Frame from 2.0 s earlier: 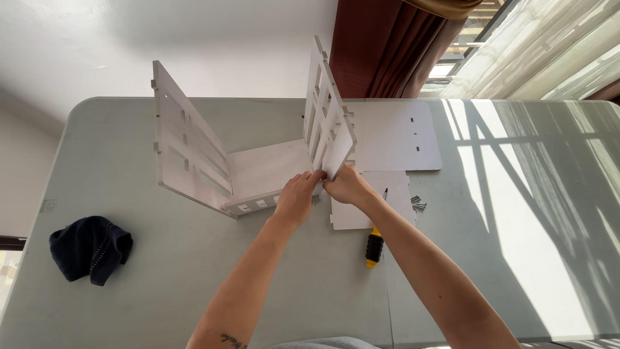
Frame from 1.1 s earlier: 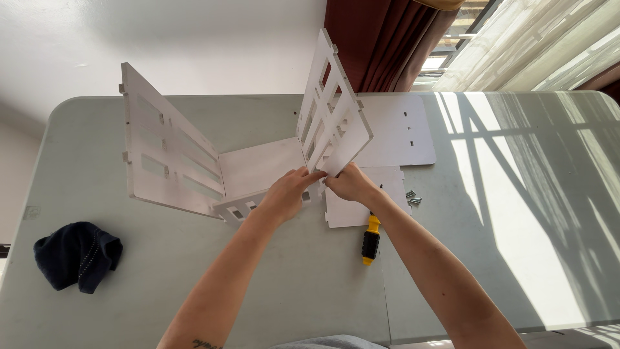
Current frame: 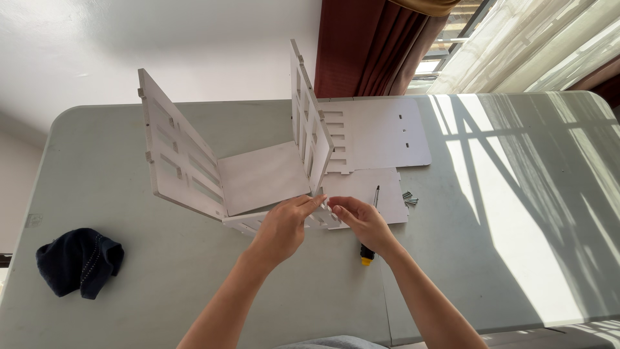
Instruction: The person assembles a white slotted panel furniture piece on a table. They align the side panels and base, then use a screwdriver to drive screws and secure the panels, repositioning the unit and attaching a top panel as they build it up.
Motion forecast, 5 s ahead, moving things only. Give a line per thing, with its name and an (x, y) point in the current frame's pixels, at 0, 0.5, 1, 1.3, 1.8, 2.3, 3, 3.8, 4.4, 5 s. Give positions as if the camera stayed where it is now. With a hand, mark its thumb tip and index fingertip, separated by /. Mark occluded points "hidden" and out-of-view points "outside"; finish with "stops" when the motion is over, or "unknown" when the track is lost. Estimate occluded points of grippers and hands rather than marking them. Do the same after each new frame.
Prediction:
white slotted shelf frame: (257, 165) (257, 165) (257, 165) (257, 165) (257, 165) (257, 165) (257, 165) (257, 165) (258, 177) (257, 178)
small white slotted panel: (281, 218) (335, 216) (349, 217) (378, 194) (386, 137) (375, 138) (367, 140) stops
left hand: (296, 219)/(322, 193) (309, 210)/(316, 196) (318, 211)/(318, 191) (329, 213)/(322, 185) (302, 215)/(300, 200) (298, 207)/(296, 194) (298, 207)/(298, 195) (278, 223)/(283, 215) (254, 244)/(260, 230) (229, 242)/(239, 231)
right hand: (336, 206)/(328, 202) (345, 249)/(352, 219) (357, 250)/(353, 239) (380, 236)/(376, 228) (396, 175)/(395, 173) (387, 172)/(391, 172) (382, 181)/(384, 172) (358, 203)/(354, 194) (329, 174)/(328, 146) (324, 181)/(320, 134)

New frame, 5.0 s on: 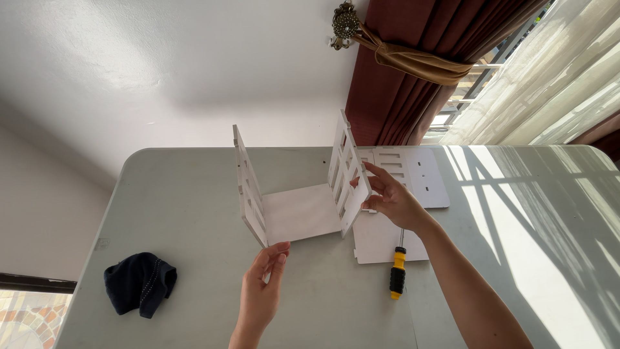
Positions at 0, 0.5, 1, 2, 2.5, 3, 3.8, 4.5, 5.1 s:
white slotted shelf frame: (300, 201) (295, 199) (293, 188) (300, 195) (301, 196) (305, 199) (304, 188) (300, 188) (297, 181)
left hand: (281, 255)/(288, 247) (293, 247)/(297, 238) (299, 241)/(298, 228) (260, 234)/(268, 227) (271, 250)/(272, 245) (276, 257)/(276, 255) (274, 256)/(275, 252) (261, 245)/(275, 244) (257, 224)/(265, 222)
right hand: (364, 205)/(361, 163) (328, 232)/(352, 180) (289, 232)/(335, 195) (340, 251)/(352, 232) (337, 245)/(342, 239) (339, 251)/(340, 247) (349, 242)/(349, 239) (346, 230)/(352, 211) (334, 208)/(340, 186)

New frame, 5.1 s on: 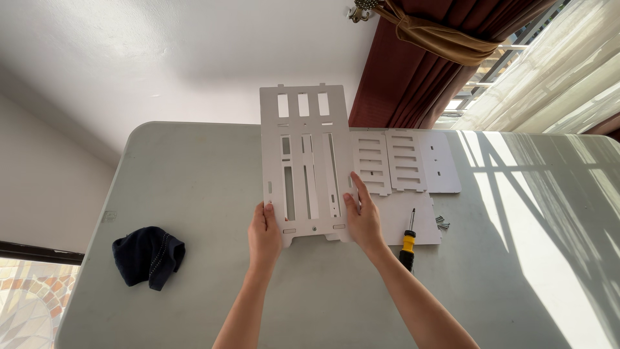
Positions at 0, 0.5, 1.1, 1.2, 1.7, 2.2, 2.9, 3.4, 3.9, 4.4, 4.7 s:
yellow and black screwdriver: (408, 246) (408, 246) (408, 246) (408, 246) (408, 246) (408, 246) (408, 246) (408, 246) (409, 242) (419, 227) (421, 188)
left hand: (267, 204)/(274, 203) (269, 195)/(271, 177) (270, 208)/(271, 189) (271, 208)/(271, 188) (272, 207)/(271, 188) (270, 205)/(271, 186) (284, 205)/(272, 187) (379, 241)/(378, 224) (417, 263)/(416, 249) (378, 258)/(377, 245) (323, 248)/(326, 235)
right hand: (344, 192)/(351, 170) (344, 185)/(351, 165) (346, 196)/(353, 175) (347, 197)/(354, 176) (352, 195)/(353, 177) (351, 192)/(353, 174) (372, 195)/(375, 180) (414, 232)/(435, 218) (395, 256)/(425, 228) (418, 241)/(428, 218) (415, 210)/(425, 187)

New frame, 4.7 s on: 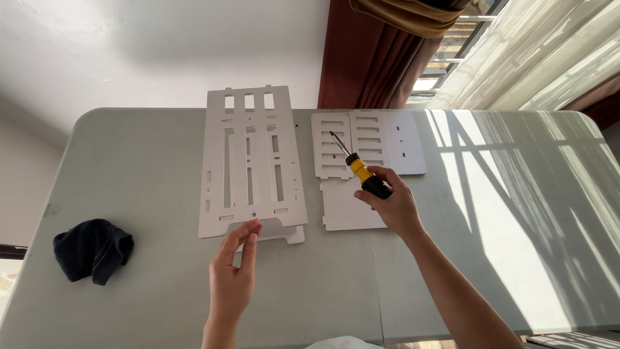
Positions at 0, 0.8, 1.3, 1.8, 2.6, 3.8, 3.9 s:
yellow and black screwdriver: (362, 172) (280, 174) (256, 182) (244, 183) (243, 188) stops
left hand: (252, 235)/(257, 222) (233, 178)/(244, 170) (247, 184)/(257, 180) (247, 184)/(258, 181) (234, 191)/(214, 165) (230, 187)/(204, 172) (230, 187)/(204, 172)
right hand: (355, 194)/(368, 171) (279, 159)/(290, 138) (239, 180)/(251, 155) (227, 177)/(240, 153) (209, 185)/(239, 169) (219, 178)/(249, 173) (213, 169)/(254, 176)

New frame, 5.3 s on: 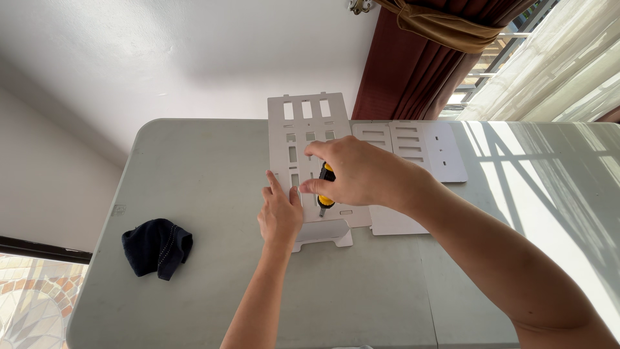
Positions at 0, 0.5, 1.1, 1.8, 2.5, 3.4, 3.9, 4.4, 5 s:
yellow and black screwdriver: (326, 190) (331, 188) (332, 188) (337, 188) (330, 186) (332, 191) (331, 188) (340, 194) (333, 188)
right hand: (306, 192)/(317, 161) (319, 172)/(333, 165) (305, 167)/(347, 160) (316, 178)/(356, 168) (311, 176)/(345, 166) (305, 179)/(347, 167) (320, 204)/(312, 170) (329, 188)/(354, 171) (309, 178)/(346, 170)

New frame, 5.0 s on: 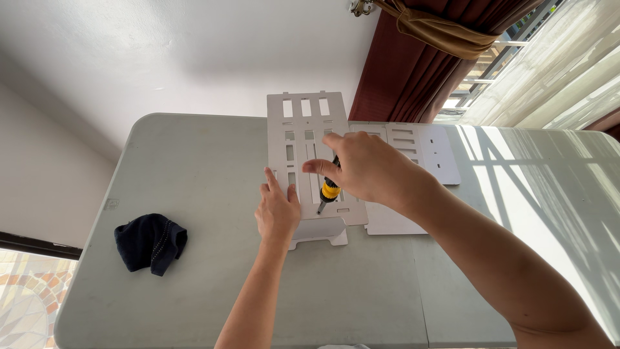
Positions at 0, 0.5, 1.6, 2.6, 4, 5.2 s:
right hand: (308, 175)/(344, 168) (335, 203)/(304, 176) (315, 168)/(358, 169) (313, 161)/(354, 164) (350, 184)/(328, 165) (323, 191)/(359, 171)

